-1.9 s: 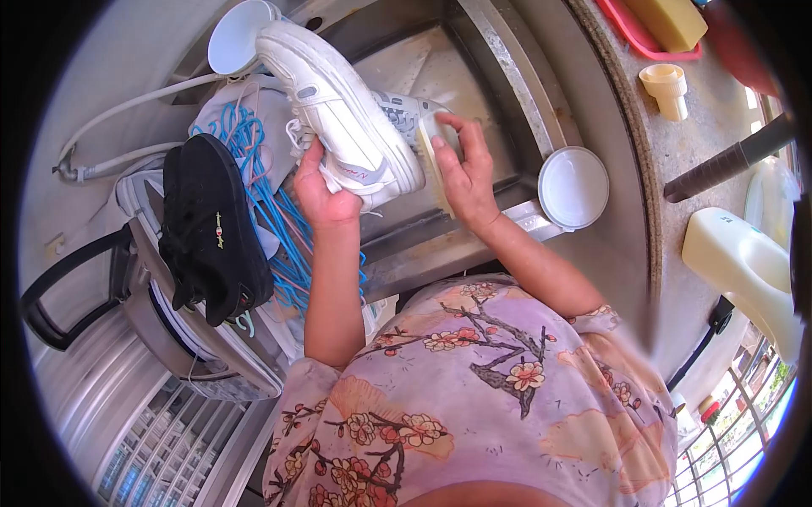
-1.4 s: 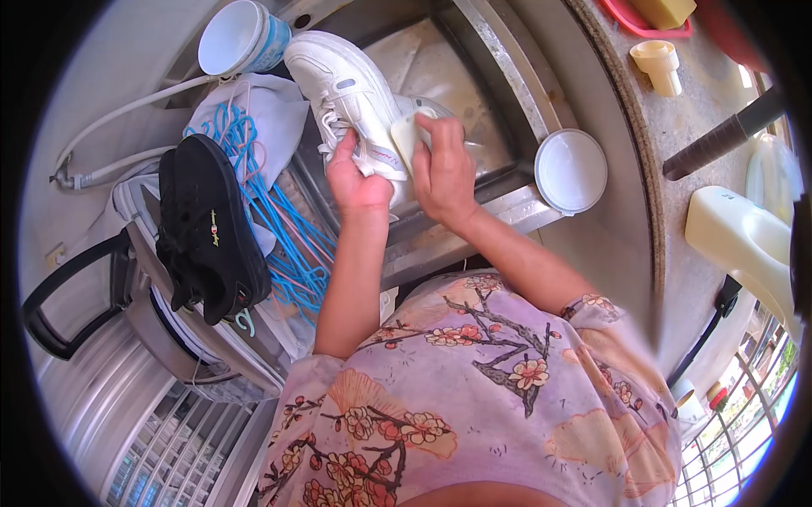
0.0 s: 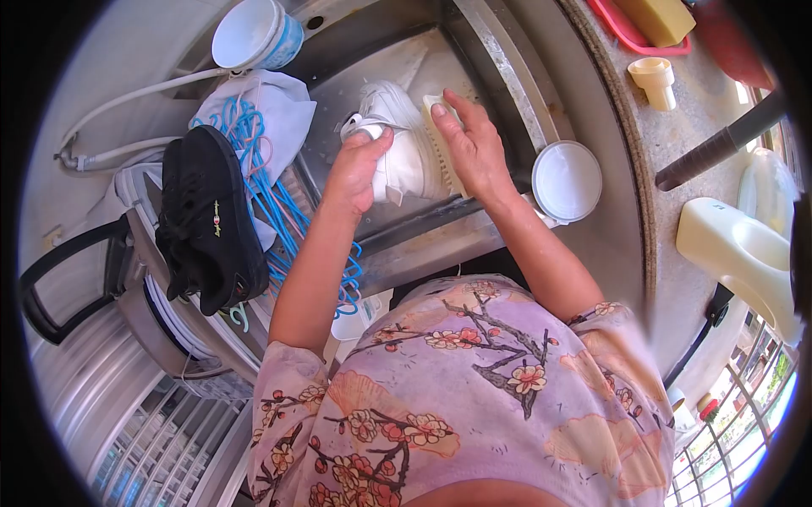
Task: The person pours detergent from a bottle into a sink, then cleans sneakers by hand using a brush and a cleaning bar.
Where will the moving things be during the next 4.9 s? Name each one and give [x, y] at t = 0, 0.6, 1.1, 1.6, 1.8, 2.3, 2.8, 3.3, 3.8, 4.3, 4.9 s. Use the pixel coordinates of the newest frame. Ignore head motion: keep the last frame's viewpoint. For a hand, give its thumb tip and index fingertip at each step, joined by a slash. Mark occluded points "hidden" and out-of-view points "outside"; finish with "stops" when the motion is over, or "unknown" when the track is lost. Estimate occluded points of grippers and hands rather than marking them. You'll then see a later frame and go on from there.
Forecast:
white sneaker: [391, 142] [379, 138] [372, 144] [375, 150] [393, 142] [407, 123] [407, 144] [371, 126] [383, 100] [363, 112] [387, 104]
cream scrub brush: [440, 139] [442, 108] [433, 112] [423, 145] [464, 149] [445, 124] [449, 94] [440, 122] [453, 105] [432, 90] [429, 95]
left hand: [390, 130]/[402, 125] [413, 138]/[422, 132] [406, 144]/[418, 136] [400, 155]/[414, 148] [381, 131]/[400, 124] [412, 116]/[414, 104] [413, 122]/[417, 118] [412, 121]/[408, 115] [413, 140]/[408, 119] [350, 126]/[362, 127] [360, 114]/[374, 106]
right hand: [431, 119]/[452, 92] [426, 114]/[445, 87] [419, 126]/[435, 100] [420, 151]/[433, 126] [457, 125]/[467, 116] [436, 132]/[461, 101] [436, 96]/[458, 76] [433, 115]/[453, 100] [440, 102]/[462, 93] [421, 97]/[442, 79] [420, 90]/[435, 83]

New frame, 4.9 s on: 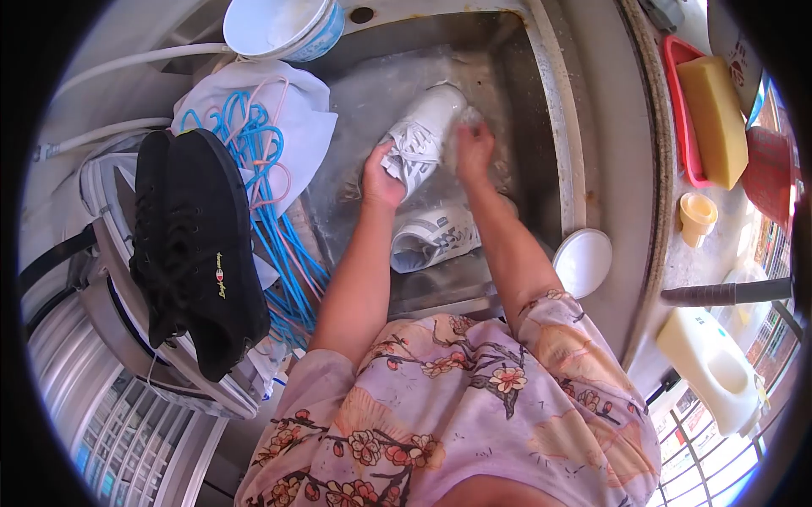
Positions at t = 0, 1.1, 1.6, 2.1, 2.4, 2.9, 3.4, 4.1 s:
white sneaker: [420, 137] [417, 143] [400, 134] [404, 129] [400, 128] [395, 129] [390, 132] [399, 119]
cream scrub brush: [462, 133] [441, 92] [396, 114] [433, 79] [411, 110] [454, 119] [423, 130] [369, 152]
left hand: [388, 142]/[403, 133] [377, 134]/[408, 128] [357, 139]/[387, 127] [359, 126]/[397, 118] [368, 130]/[392, 124] [392, 148]/[395, 145] [387, 148]/[388, 138] [357, 137]/[381, 125]
right hand: [456, 127]/[470, 120] [430, 102]/[444, 79] [386, 132]/[392, 106] [418, 91]/[430, 70] [400, 127]/[406, 102] [437, 114]/[458, 98] [450, 128]/[471, 98] [372, 178]/[372, 142]

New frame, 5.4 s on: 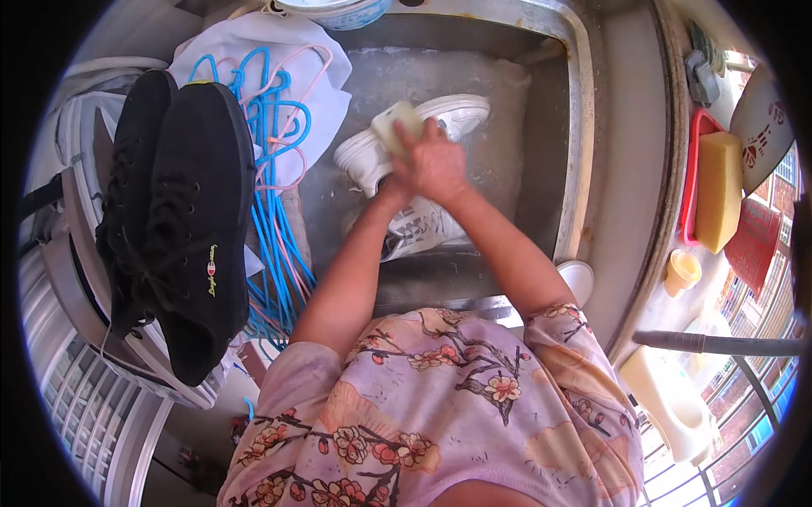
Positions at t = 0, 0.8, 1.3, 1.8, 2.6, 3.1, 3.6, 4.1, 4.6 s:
white sneaker: [409, 134] [408, 146] [405, 144] [391, 144] [396, 147] [410, 129] [400, 113] [405, 128] [409, 114]
cream scrub brush: [400, 129] [468, 77] [370, 120] [456, 83] [452, 88] [463, 97] [411, 141] [444, 146] [458, 151]
left hand: [428, 170]/[420, 143] [424, 171]/[417, 155] [416, 164]/[405, 149] [383, 140]/[380, 140] [383, 145]/[381, 141] [357, 118]/[397, 113] [344, 117]/[387, 104] [426, 156]/[416, 147] [421, 123]/[429, 126]
right hand: [396, 160]/[397, 123] [457, 94]/[463, 73] [374, 140]/[365, 107] [441, 94]/[464, 75] [431, 102]/[451, 90] [453, 99]/[471, 91] [406, 149]/[427, 130] [450, 128]/[461, 122] [443, 156]/[467, 143]

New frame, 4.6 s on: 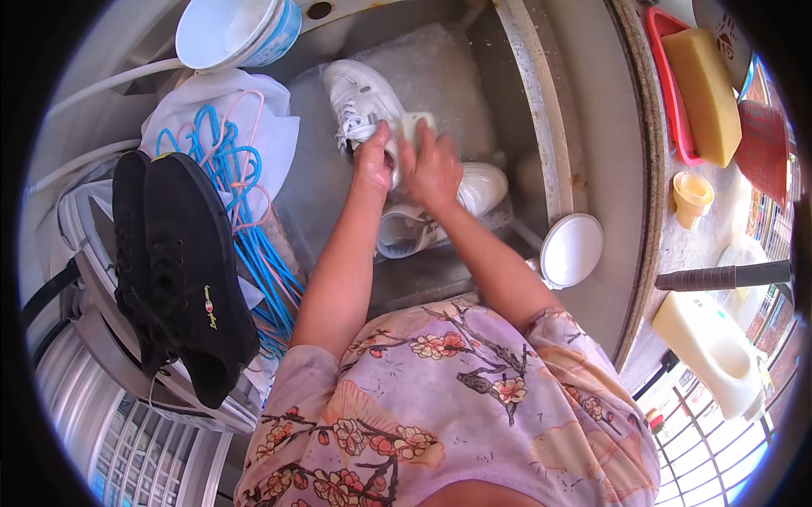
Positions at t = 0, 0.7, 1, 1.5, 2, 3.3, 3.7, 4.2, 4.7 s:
white sneaker: [367, 114] [341, 119] [345, 129] [343, 126] [331, 133] [370, 134] [416, 172] [393, 178] [413, 182]
cream scrub brush: [416, 134] [431, 107] [432, 98] [427, 117] [398, 133] hidden hidden [420, 176] [444, 216]
left hand: [379, 119]/[390, 120] [351, 94]/[363, 99] [393, 100]/[388, 98] [401, 119]/[378, 108] [337, 162]/[326, 156] [385, 138]/[384, 134] [384, 136]/[377, 136] [338, 150]/[384, 126] [371, 147]/[413, 136]
right hand: [402, 144]/[424, 124] [427, 99]/[440, 92] [422, 101]/[447, 97] [424, 97]/[437, 99] [397, 134]/[416, 111] [407, 157]/[404, 155] [415, 151]/[414, 145] [422, 189]/[421, 156] [451, 235]/[438, 221]

